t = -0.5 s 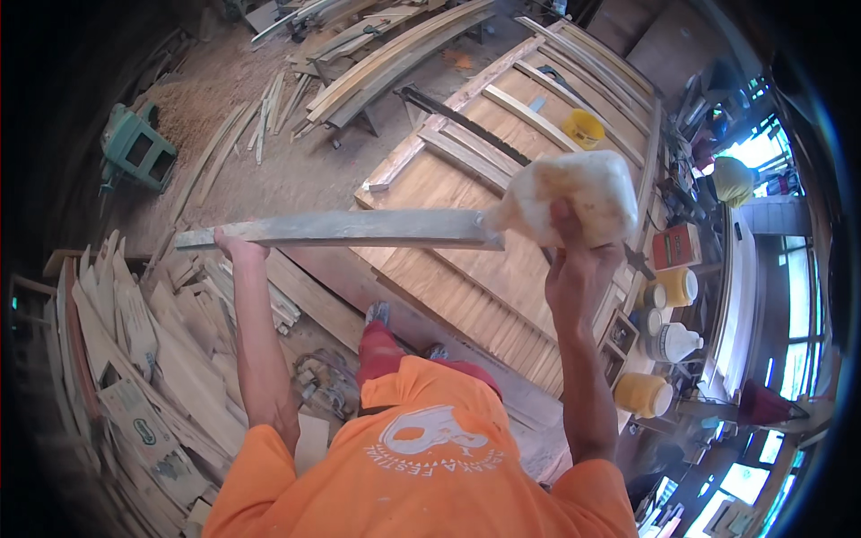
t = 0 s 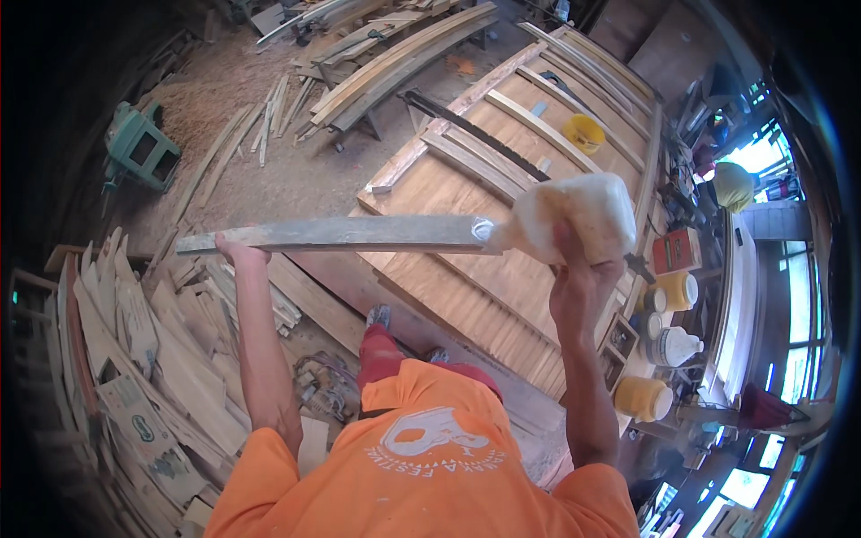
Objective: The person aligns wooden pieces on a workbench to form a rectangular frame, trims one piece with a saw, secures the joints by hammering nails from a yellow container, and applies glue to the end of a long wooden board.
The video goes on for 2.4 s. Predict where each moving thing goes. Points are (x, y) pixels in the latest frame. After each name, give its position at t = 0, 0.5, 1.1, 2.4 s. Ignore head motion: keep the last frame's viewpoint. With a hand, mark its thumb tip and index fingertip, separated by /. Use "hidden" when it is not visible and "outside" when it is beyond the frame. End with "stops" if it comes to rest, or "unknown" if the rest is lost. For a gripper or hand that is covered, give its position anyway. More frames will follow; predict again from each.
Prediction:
long gray wooden board: (334, 233) (330, 238) (319, 266) (309, 343)
white plastic glue jug: (570, 218) (571, 224) (521, 218) (390, 223)
left hand: (216, 230)/(238, 221) (210, 237)/(231, 224) (207, 278)/(225, 270) (196, 348)/(217, 338)
right hand: (562, 219)/(570, 197) (564, 221)/(571, 201) (518, 210)/(526, 192) (399, 221)/(381, 218)

